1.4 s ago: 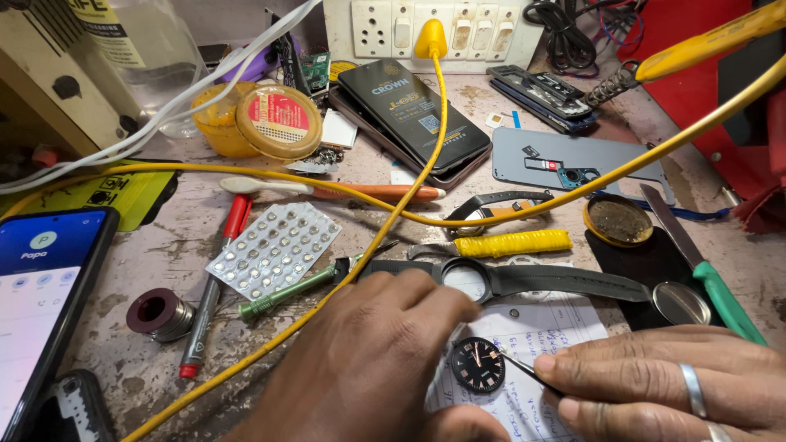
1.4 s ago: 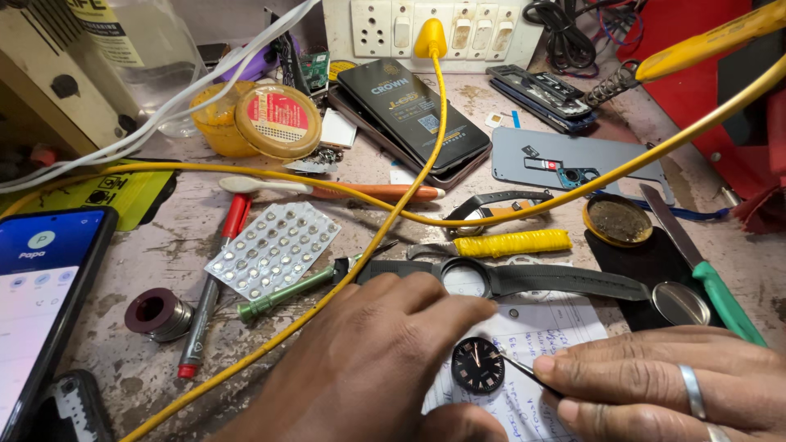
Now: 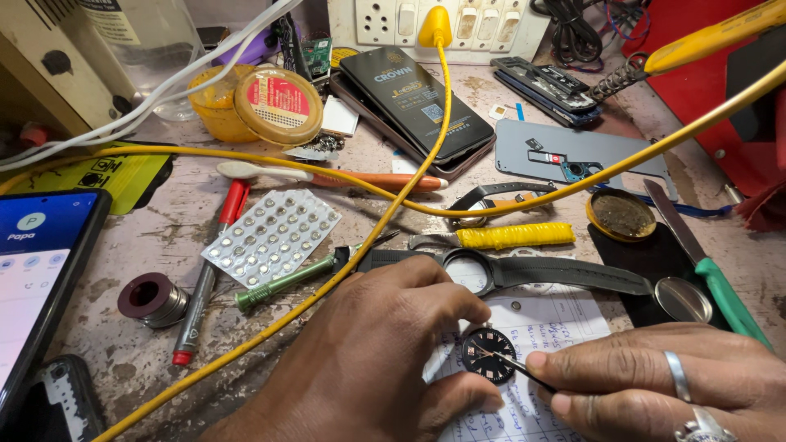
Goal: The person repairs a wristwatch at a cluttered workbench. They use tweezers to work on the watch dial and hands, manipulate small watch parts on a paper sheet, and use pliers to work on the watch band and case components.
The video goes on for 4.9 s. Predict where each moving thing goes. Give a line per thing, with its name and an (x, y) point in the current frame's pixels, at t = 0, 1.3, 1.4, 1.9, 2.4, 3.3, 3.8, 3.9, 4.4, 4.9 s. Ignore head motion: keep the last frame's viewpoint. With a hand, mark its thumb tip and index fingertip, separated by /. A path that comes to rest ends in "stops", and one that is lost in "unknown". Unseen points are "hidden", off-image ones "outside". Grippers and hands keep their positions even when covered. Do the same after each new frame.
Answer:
left hand: (492, 405)/(480, 329) (476, 403)/(466, 359) (478, 404)/(467, 359) (475, 406)/(464, 362) (476, 401)/(477, 308) (484, 395)/(465, 351) (476, 395)/(464, 359) stops

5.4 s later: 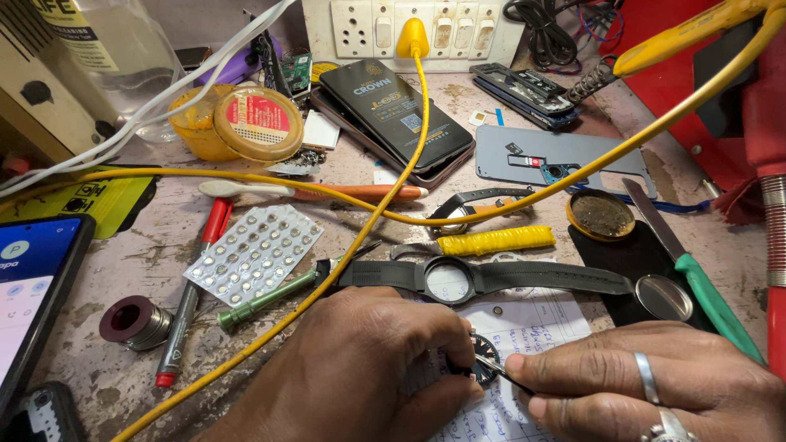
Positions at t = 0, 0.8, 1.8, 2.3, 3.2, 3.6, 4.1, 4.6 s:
metal tweezers: (513, 379) (514, 381) (496, 377) (493, 374) (488, 376) (487, 375) (488, 380) (513, 386)
left hand: (461, 401)/(458, 364) (455, 402)/(452, 376) (461, 403)/(454, 371) (470, 400)/(451, 336) (465, 403)/(450, 340) (460, 401)/(454, 351) (463, 401)/(459, 366) (460, 404)/(459, 366)
right hand: (567, 436)/(529, 411) (571, 439)/(534, 410) (544, 433)/(514, 378) (530, 429)/(507, 377) (535, 438)/(512, 379) (533, 437)/(510, 377) (536, 440)/(512, 378) (559, 428)/(524, 376)

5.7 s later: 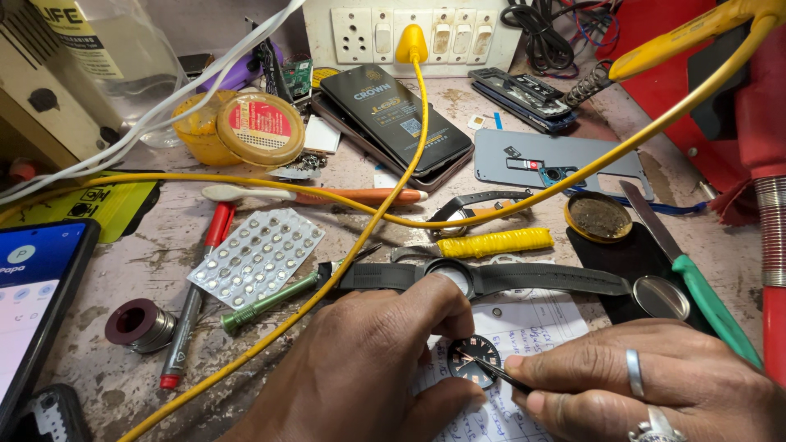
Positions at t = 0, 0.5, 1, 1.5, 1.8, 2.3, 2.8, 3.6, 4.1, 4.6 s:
metal tweezers: (508, 378) (510, 377) (512, 380) (513, 379) (512, 380) (511, 381) (512, 379) (514, 382) (520, 361) (520, 364)
right hand: (553, 428)/(529, 399) (553, 428)/(528, 398) (554, 429)/(525, 398) (553, 431)/(528, 402) (559, 430)/(534, 402) (551, 430)/(531, 405) (555, 430)/(536, 401) (553, 429)/(538, 402) (552, 407)/(541, 377) (571, 402)/(529, 361)

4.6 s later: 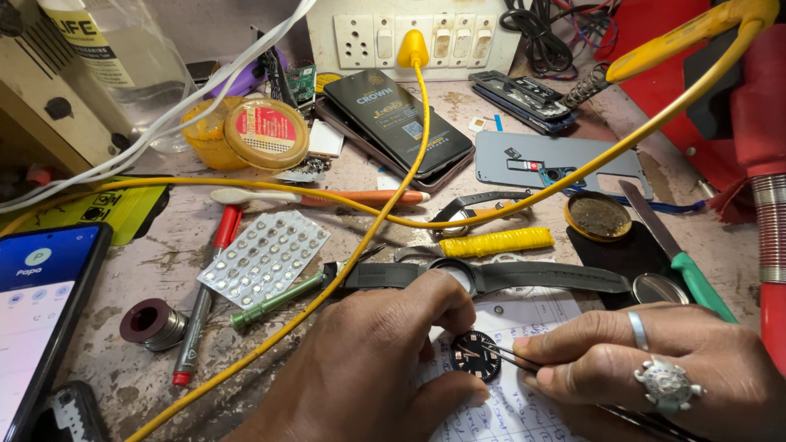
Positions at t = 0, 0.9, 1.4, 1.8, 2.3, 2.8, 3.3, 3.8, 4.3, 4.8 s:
black watch dial with movement: (475, 357) (478, 335) (517, 337) (529, 339) (530, 346) (526, 349) (503, 316) (493, 324) (503, 345) (486, 324)
metal tweezers: (523, 362) (680, 364) (645, 331) (663, 308) (656, 326) (652, 327) (651, 315) (649, 324) (649, 320) (636, 319)
left hand: (474, 400)/(452, 324) (478, 374)/(471, 272) (499, 368)/(498, 291) (526, 406)/(524, 284) (523, 394)/(529, 314) (513, 389)/(523, 323) (487, 359)/(496, 292) (500, 363)/(500, 291) (498, 384)/(515, 304) (489, 367)/(496, 296)
right hand: (574, 399)/(532, 359) (563, 344)/(551, 302) (549, 340)/(540, 301) (567, 328)/(560, 295) (556, 335)/(538, 308) (550, 350)/(537, 306) (553, 328)/(535, 282) (549, 329)/(535, 301) (548, 344)/(536, 322) (543, 337)/(531, 305)

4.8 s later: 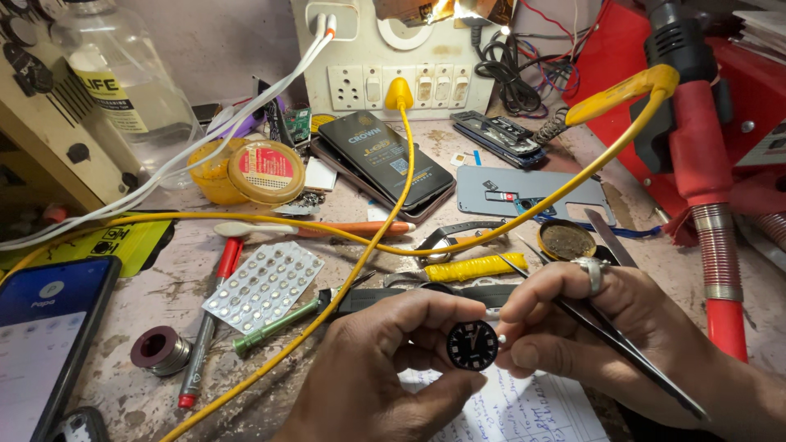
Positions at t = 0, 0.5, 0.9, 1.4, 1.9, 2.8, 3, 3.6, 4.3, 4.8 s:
metal tweezers: (608, 336) (607, 338) (607, 340) (607, 338) (607, 338) (606, 341) (604, 342) (605, 346) (595, 354) (584, 354)
left hand: (475, 386)/(479, 317) (473, 389)/(480, 322) (474, 391)/(478, 324) (479, 393)/(467, 295) (482, 394)/(474, 321) (479, 392)/(479, 324) (477, 391)/(477, 325) (484, 399)/(479, 322) (486, 398)/(476, 338) (487, 394)/(475, 338)
right hand: (525, 356)/(514, 326) (518, 355)/(514, 328) (519, 356)/(515, 327) (519, 355)/(516, 325) (517, 357)/(516, 327) (517, 357)/(516, 328) (520, 356)/(516, 328) (513, 361)/(522, 335) (526, 378)/(541, 358) (520, 379)/(521, 339)

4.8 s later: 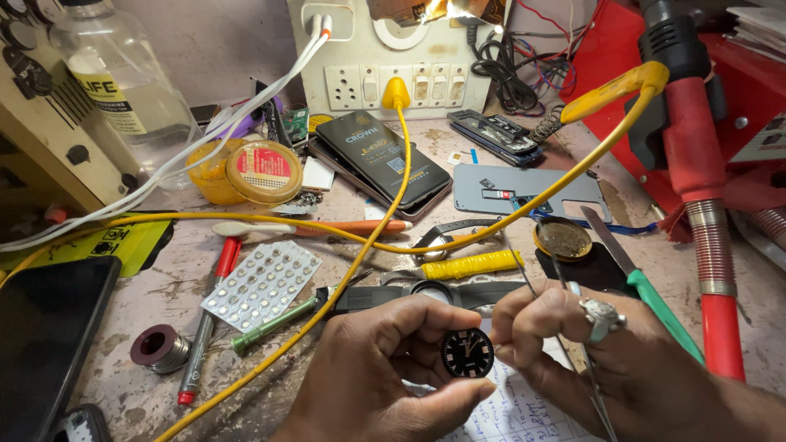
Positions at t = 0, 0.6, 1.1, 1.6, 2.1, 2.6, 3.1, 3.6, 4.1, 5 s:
metal tweezers: (580, 350) (565, 359) (580, 353) (581, 353) (578, 351) (574, 344) (574, 350) stops
right hand: (518, 376)/(517, 336) (512, 359)/(517, 333) (523, 350)/(523, 348) (515, 364)/(532, 341) (509, 366)/(530, 341) (512, 365)/(538, 341) (512, 360)/(535, 348) (514, 362)/(537, 346) (516, 363)/(544, 341) (515, 371)/(535, 346)

